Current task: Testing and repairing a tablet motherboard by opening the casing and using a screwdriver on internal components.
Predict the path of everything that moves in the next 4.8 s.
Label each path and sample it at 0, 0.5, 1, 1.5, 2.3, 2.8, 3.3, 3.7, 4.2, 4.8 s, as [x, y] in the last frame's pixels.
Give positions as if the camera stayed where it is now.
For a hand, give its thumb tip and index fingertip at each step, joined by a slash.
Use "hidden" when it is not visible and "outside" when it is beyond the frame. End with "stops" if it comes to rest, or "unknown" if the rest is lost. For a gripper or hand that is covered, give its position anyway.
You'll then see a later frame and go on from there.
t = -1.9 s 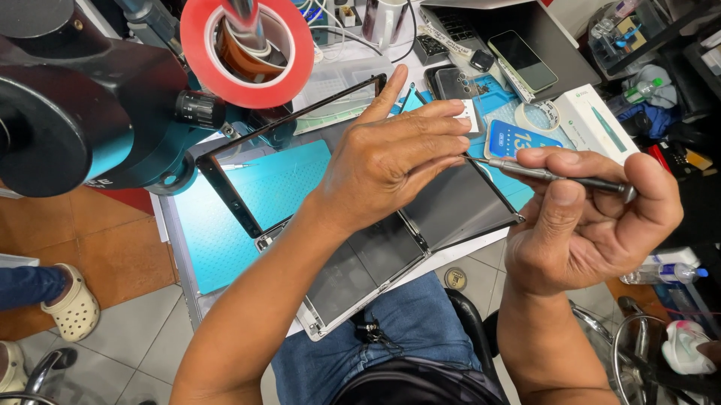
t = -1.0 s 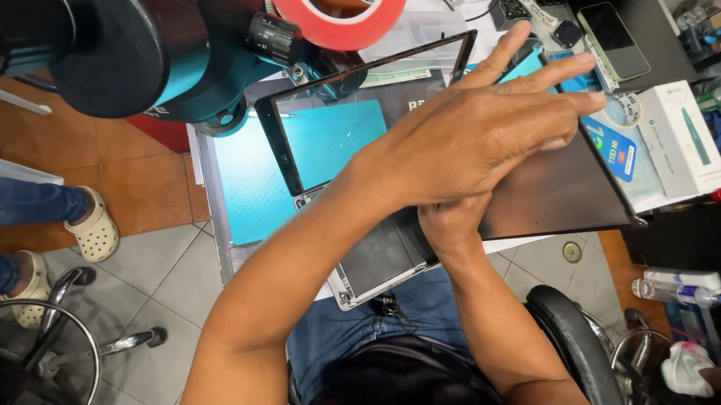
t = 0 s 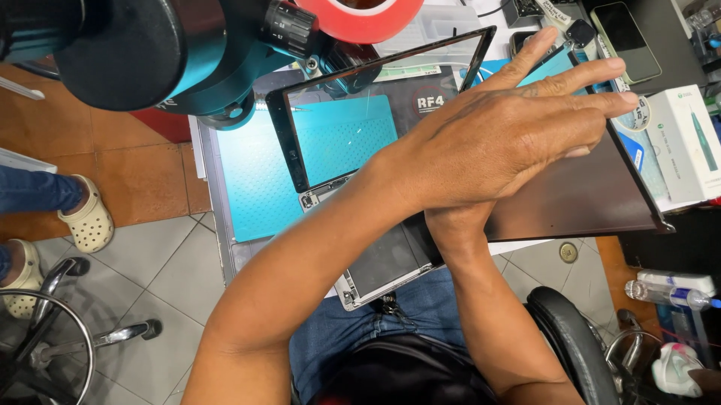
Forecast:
small silver precision screwdriver: hidden hidden hidden hidden hidden hidden hidden outside [693, 238] [682, 230]
black tablet LCD panel: [569, 180] [571, 180] [577, 178] [582, 176] [576, 175] [577, 179] [572, 183] [581, 198] stops
left hand: [578, 132]/[629, 103] [581, 144]/[626, 111] [583, 139]/[597, 139] [593, 138]/[636, 104] [579, 140]/[617, 113] [589, 145]/[592, 140] [588, 159]/[580, 157] [583, 177]/[573, 174] [572, 179]/[570, 174] [570, 179]/[565, 177]
right hand: [462, 201]/[460, 209] [469, 209]/[466, 218] [474, 214]/[470, 221] [473, 212]/[469, 220] [475, 214]/[470, 222] [462, 192]/[455, 202] [479, 217]/[473, 218] outside [702, 254]/outside [695, 247]/outside

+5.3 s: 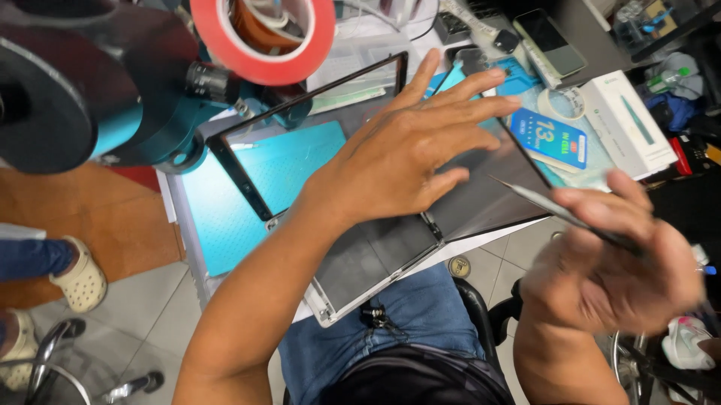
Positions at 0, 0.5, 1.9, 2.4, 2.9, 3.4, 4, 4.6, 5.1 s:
small silver precision screwdriver: [569, 216] hidden hidden hidden hidden [500, 277] [501, 194] [472, 180] [482, 188]
black tablet LCD panel: [484, 180] [488, 170] [486, 163] [492, 163] [487, 164] [478, 180] [395, 185] [388, 225] [369, 238]
left hand: [463, 165]/[487, 148] [453, 127]/[487, 140] [448, 126]/[466, 142] [458, 129]/[475, 141] [451, 130]/[474, 144] [466, 129]/[500, 125] [427, 180]/[421, 191] [354, 228]/[363, 233] [334, 265]/[355, 267]
right hand: [594, 226]/[671, 240] [415, 199]/[418, 201] [427, 202]/[433, 207] [408, 189]/[414, 205] [406, 192]/[410, 217] [503, 278]/[535, 261] [493, 201]/[514, 177] [472, 186]/[476, 166] [446, 252]/[455, 232]

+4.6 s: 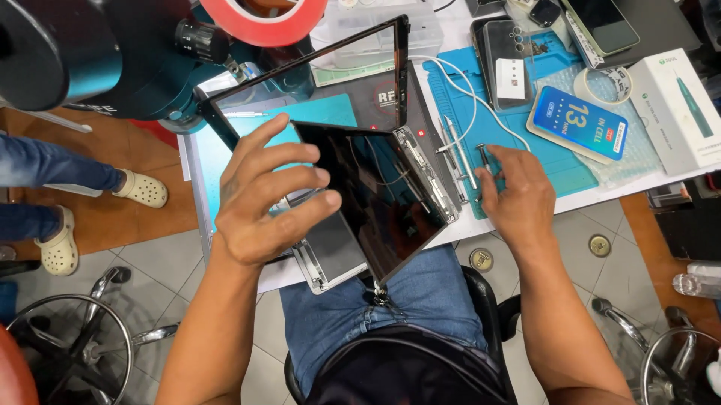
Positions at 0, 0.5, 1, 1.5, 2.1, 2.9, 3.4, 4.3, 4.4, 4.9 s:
black tablet LCD panel: [374, 197] [366, 212] stops
left hand: [327, 192]/[336, 198] [313, 230]/[333, 234] [317, 225]/[331, 232] [315, 225]/[317, 230] [306, 229]/[308, 235] [307, 234]/[303, 235] [294, 245]/[294, 237] [258, 196]/[259, 181] [257, 196]/[260, 178] [214, 251]/[206, 243]
right hand: [483, 170]/[489, 149] [443, 234]/[455, 214] [446, 227]/[461, 208] [444, 223]/[461, 213] [442, 225]/[458, 217] [446, 226]/[460, 217] [443, 230]/[456, 224] [439, 238]/[459, 221] [439, 238]/[459, 222] [462, 243]/[478, 232]

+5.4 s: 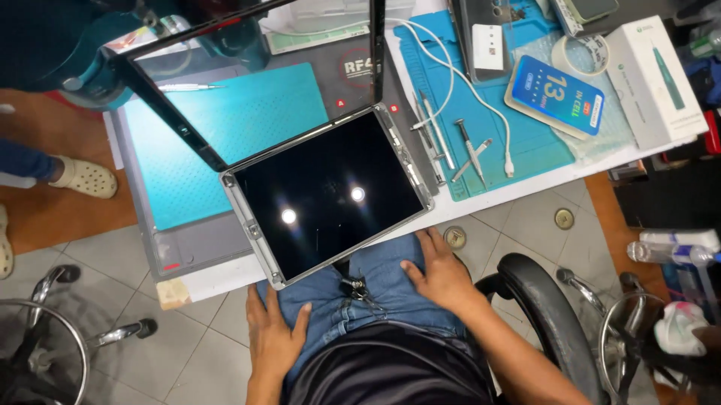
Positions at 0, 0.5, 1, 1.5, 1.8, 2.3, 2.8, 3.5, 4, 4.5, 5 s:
small silver precision screwdriver: [471, 152] [471, 152] [471, 152] [471, 152] [471, 152] [471, 152] [471, 152] [471, 152] [471, 152] [474, 155] [493, 138]
left hand: [307, 309]/[272, 284] [311, 288]/[265, 273] [258, 304]/[254, 298] [175, 226]/[171, 213] [185, 189]/[183, 172] [208, 193]/[202, 179] [197, 175]/[195, 153] [200, 173]/[180, 148] [206, 177]/[166, 147] [212, 176]/[165, 144] [205, 177]/[164, 147]
right hand: [405, 268]/[417, 230] [387, 270]/[413, 231] [445, 227]/[442, 232] [430, 209]/[431, 196] [431, 209]/[431, 195] [432, 209]/[429, 194] [429, 221]/[427, 196] [434, 204]/[439, 184] [488, 141]/[506, 128] [463, 155]/[474, 142] [496, 142]/[498, 139]

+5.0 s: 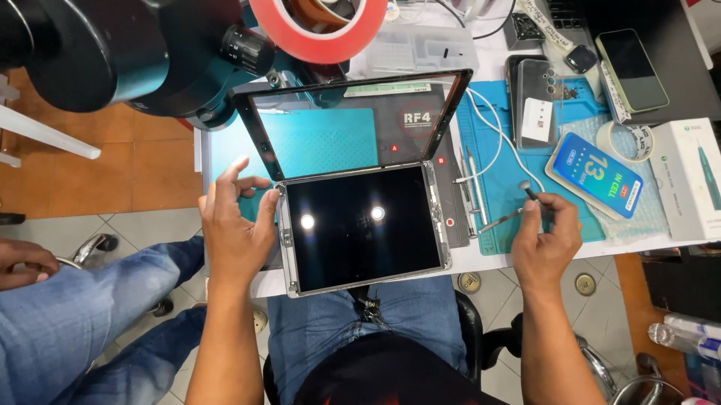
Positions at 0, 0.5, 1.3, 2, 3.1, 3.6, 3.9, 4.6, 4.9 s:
small silver precision screwdriver: [532, 197] [555, 218] [614, 230] [485, 90] [506, 96] [526, 166] [507, 146] [455, 110] hidden
left hand: [274, 189]/[248, 159] [274, 192]/[248, 160] [225, 225]/[226, 225] [247, 234]/[238, 224] [261, 227]/[261, 227] [254, 262]/[256, 265] [372, 360]/[381, 344] [355, 340]/[365, 349] [367, 340]/[359, 354]
right hand: [534, 203]/[537, 201] [557, 208]/[543, 210] [603, 221]/[596, 200] [471, 98]/[500, 63] [500, 100]/[538, 67] [533, 166]/[581, 150] [514, 143]/[509, 139] [431, 114]/[466, 70] [433, 118]/[467, 66]

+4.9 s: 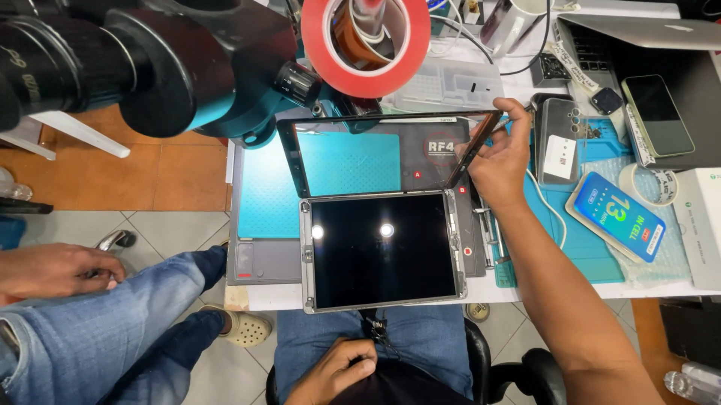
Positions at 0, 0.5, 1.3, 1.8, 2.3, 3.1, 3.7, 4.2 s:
left hand: [378, 363]/[369, 376] [403, 330]/[385, 308] [410, 339]/[410, 314] [408, 332]/[402, 314] [410, 334]/[394, 293] [223, 231]/[224, 235] [296, 195]/[302, 179] [300, 191]/[304, 192]
right hand: [458, 150]/[495, 104] [451, 150]/[490, 105] [478, 134]/[536, 93] [479, 135]/[520, 98] [483, 132]/[527, 98] [487, 128]/[536, 97] [482, 130]/[486, 119] [480, 137]/[471, 127]

